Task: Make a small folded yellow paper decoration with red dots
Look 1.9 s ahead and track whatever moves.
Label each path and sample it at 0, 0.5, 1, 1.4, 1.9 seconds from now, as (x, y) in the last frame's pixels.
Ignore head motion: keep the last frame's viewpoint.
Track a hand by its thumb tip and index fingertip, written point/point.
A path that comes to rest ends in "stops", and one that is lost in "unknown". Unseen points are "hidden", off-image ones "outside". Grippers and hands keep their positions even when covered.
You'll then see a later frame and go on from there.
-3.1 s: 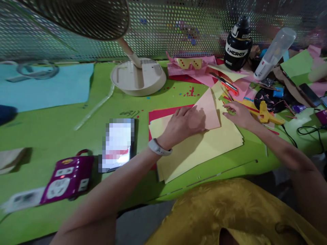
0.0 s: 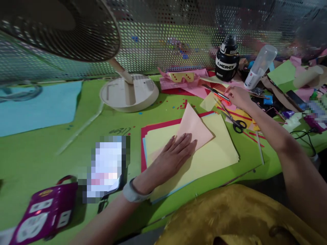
orange and black utility knife: (220, 94) (217, 90) (215, 123) (222, 134) (217, 144)
left hand: (186, 154)/(197, 141) (184, 153)/(196, 140) (185, 153)/(197, 140) (182, 151)/(194, 138) (193, 160)/(196, 141)
right hand: (226, 97)/(227, 97) (224, 94)/(228, 90) (223, 119)/(230, 121) (224, 133)/(230, 128) (228, 138)/(222, 128)

